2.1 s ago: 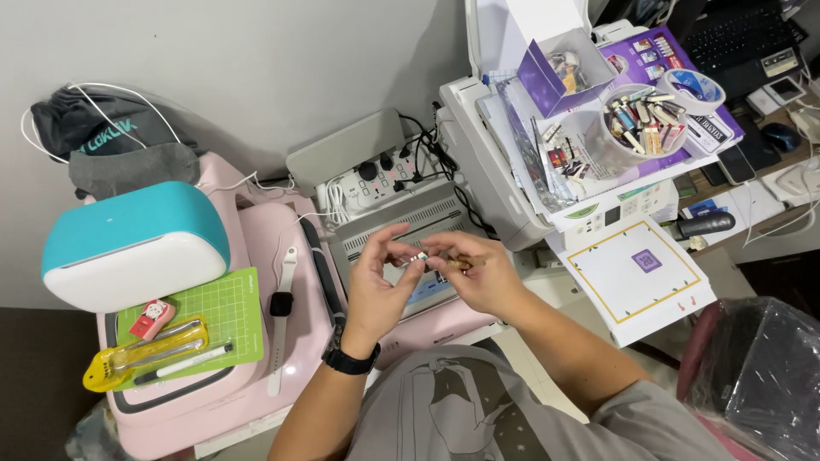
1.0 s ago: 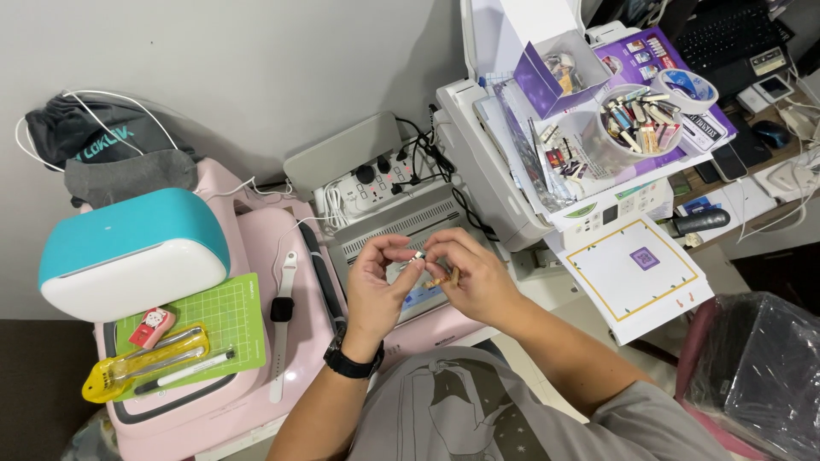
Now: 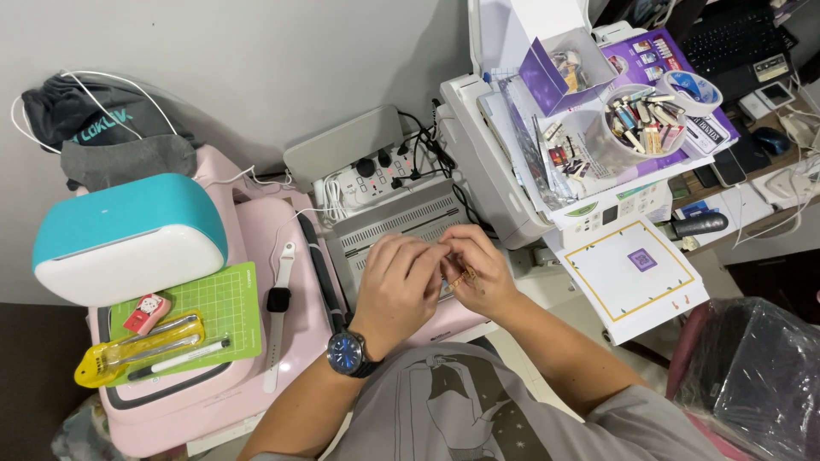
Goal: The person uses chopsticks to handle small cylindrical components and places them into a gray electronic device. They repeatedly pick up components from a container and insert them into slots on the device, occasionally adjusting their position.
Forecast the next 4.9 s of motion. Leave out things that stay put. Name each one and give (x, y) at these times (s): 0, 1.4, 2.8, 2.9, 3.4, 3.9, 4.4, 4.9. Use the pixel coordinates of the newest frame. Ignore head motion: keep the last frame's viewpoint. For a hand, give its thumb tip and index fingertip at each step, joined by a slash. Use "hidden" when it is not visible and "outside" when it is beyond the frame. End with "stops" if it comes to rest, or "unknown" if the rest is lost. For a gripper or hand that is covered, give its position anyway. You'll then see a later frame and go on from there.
pair of wooden chopsticks: (463, 273) (467, 272) (468, 264) (470, 264) (477, 261) (474, 267) (464, 264) (470, 256)
left hand: (434, 259)/(448, 246) (427, 273)/(431, 247) (426, 273)/(429, 250) (429, 275)/(423, 244) (434, 270)/(421, 248) (427, 270)/(431, 264) (422, 270)/(419, 256) (429, 263)/(420, 244)
right hand: (442, 255)/(439, 253) (435, 261)/(438, 266) (435, 268)/(432, 253) (436, 267)/(434, 254) (440, 263)/(440, 253) (436, 268)/(436, 263) (423, 270)/(422, 260) (429, 258)/(430, 248)

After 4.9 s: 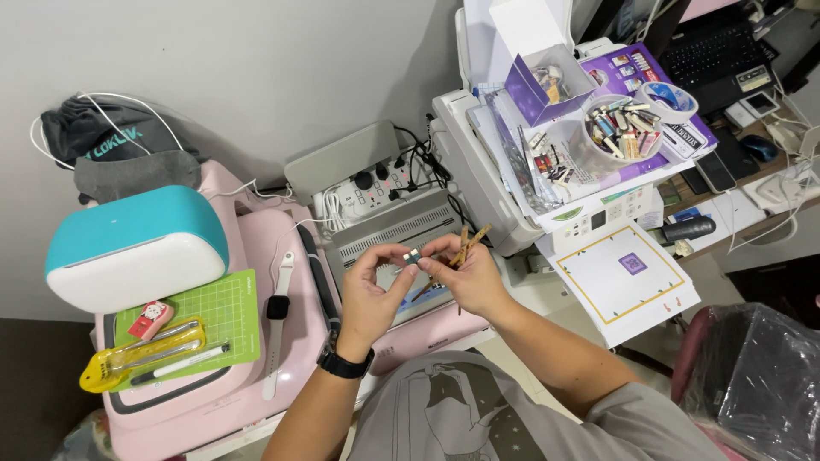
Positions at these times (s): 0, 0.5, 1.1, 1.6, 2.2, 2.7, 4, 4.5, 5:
pair of wooden chopsticks: (457, 260) (488, 251) (480, 259) (499, 244) (511, 239) (436, 268) (435, 274) (430, 266) (447, 252)
small teal and white component: (411, 256) (404, 243) (433, 247) (457, 245) (439, 246) (378, 259) (370, 271) (374, 268) (369, 274)
left hand: (417, 266)/(408, 248) (408, 246)/(408, 241) (434, 248)/(432, 243) (464, 246)/(456, 239) (446, 254)/(437, 241) (383, 266)/(375, 249) (376, 277)/(367, 268) (378, 273)/(370, 265) (374, 277)/(362, 274)
right hand: (418, 262)/(420, 253) (483, 226)/(461, 241) (459, 255)/(456, 246) (465, 260)/(467, 239) (507, 215)/(478, 230) (419, 260)/(423, 264) (420, 273)/(423, 274) (416, 263)/(418, 264) (434, 243)/(433, 249)

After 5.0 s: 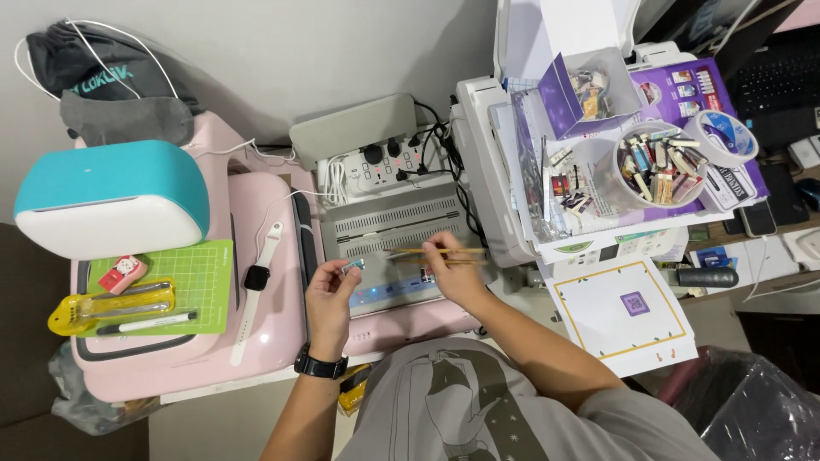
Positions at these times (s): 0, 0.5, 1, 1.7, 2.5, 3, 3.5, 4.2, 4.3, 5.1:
pair of wooden chopsticks: (439, 256) (492, 278) (512, 302) (538, 313) (556, 315) (567, 320) (581, 326) (568, 319) (562, 317) (550, 314)
small teal and white component: (352, 266) (371, 263) (377, 263) (384, 269) (401, 264) (408, 261) (417, 259) (391, 253) (388, 252) (380, 250)
left hand: (356, 271)/(345, 265) (373, 268)/(356, 244) (381, 271)/(362, 260) (379, 273)/(372, 259) (393, 267)/(383, 244) (398, 270)/(397, 254) (403, 264)/(401, 261) (373, 253)/(378, 251) (369, 254)/(373, 251) (363, 258)/(365, 251)
right hand: (427, 244)/(426, 249) (482, 262)/(468, 266) (513, 298)/(492, 295) (552, 307)/(525, 305) (579, 309)/(548, 311) (593, 311)/(562, 314) (605, 319)/(573, 322) (589, 311)/(559, 314) (583, 308)/(554, 312) (569, 303)/(540, 307)

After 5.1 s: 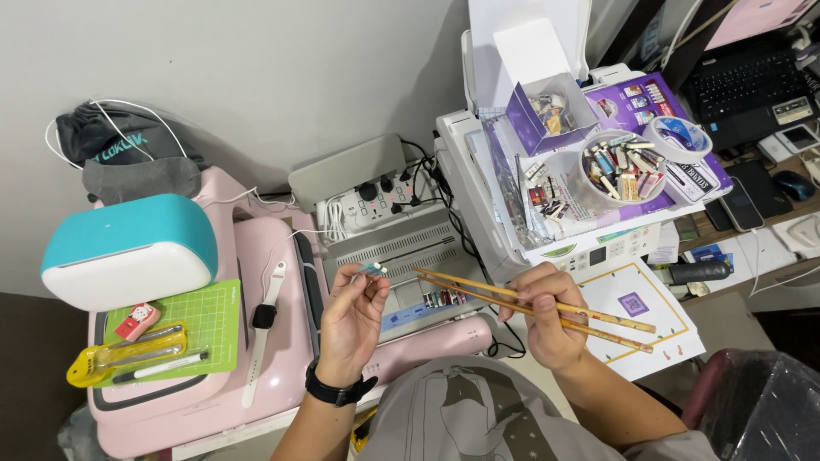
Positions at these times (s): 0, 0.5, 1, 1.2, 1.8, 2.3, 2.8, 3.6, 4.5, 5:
small teal and white component: (374, 269) (374, 273) (375, 277) (376, 281) (373, 281) (377, 278) (381, 282) (396, 280) stops
left hand: (359, 277)/(360, 272) (357, 284)/(360, 278) (359, 284)/(362, 278) (359, 284)/(364, 279) (356, 277)/(364, 277) (363, 277)/(367, 274) (369, 278)/(372, 271) (389, 286)/(384, 276) (379, 272)/(382, 270) (381, 273)/(385, 270)

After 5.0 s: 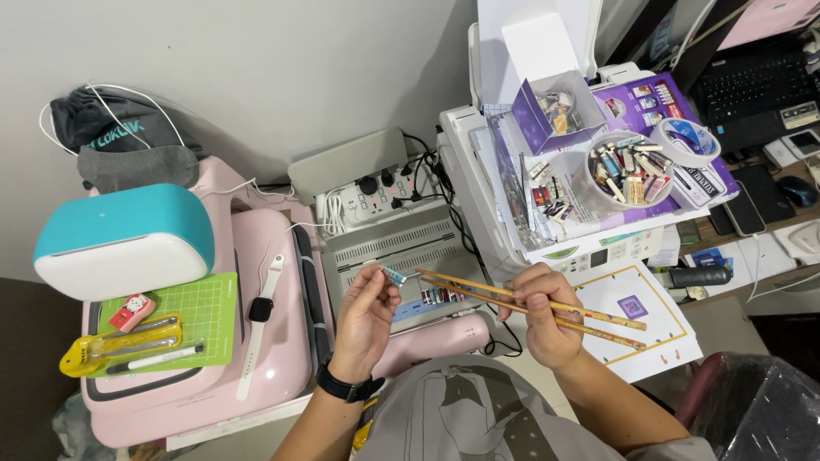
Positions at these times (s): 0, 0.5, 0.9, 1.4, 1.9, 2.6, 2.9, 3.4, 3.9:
pair of wooden chopsticks: (530, 306) (528, 312) (524, 315) (514, 319) (497, 311) (496, 309) (508, 310) (503, 314) (508, 320)
small teal and white component: (393, 275) (391, 279) (399, 283) (400, 283) (423, 283) (437, 293) (442, 303) (445, 332) (451, 335)
left hand: (378, 273)/(383, 269) (374, 277)/(378, 272) (383, 282)/(383, 273) (384, 280)/(386, 269) (410, 288)/(409, 280) (419, 301)/(418, 296) (437, 312)/(437, 300) (439, 338)/(440, 331) (443, 347)/(444, 340)
right hand: (539, 293)/(519, 300) (538, 299)/(518, 306) (535, 304)/(514, 309) (522, 310)/(499, 312) (460, 288)/(448, 289) (444, 304)/(447, 301) (450, 309)/(450, 299) (449, 331)/(448, 325) (449, 336)/(445, 327)

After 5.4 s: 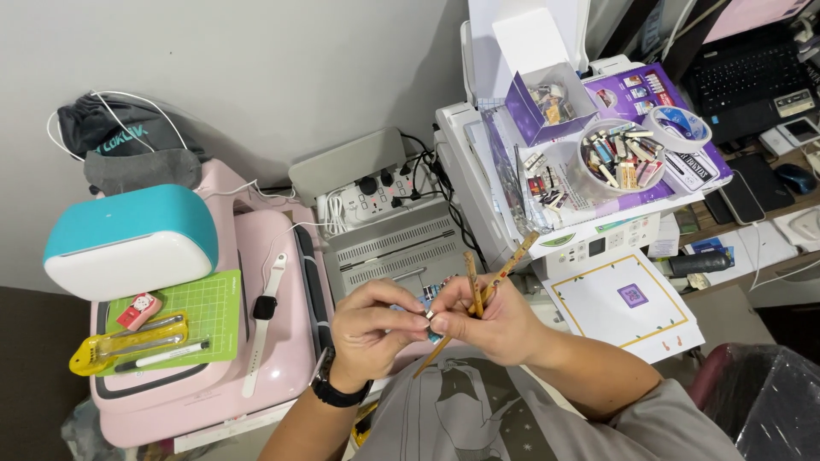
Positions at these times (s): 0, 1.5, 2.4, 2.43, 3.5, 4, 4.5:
pair of wooden chopsticks: (479, 298) (494, 293) (508, 310) (508, 310) (515, 296) (521, 300) (529, 300)
small teal and white component: (432, 323) (390, 288) (436, 317) (436, 318) (451, 327) (455, 332) (461, 338)
left hand: (428, 335)/(423, 325) (383, 295)/(389, 281) (438, 326)/(431, 309) (439, 326)/(432, 310) (455, 332)/(448, 318) (462, 336)/(452, 324) (463, 335)/(458, 326)
right hand: (435, 322)/(433, 318) (466, 278)/(440, 285) (452, 318)/(443, 310) (452, 318)/(444, 311) (463, 316)/(460, 314) (467, 325)/(460, 318) (476, 326)/(467, 320)

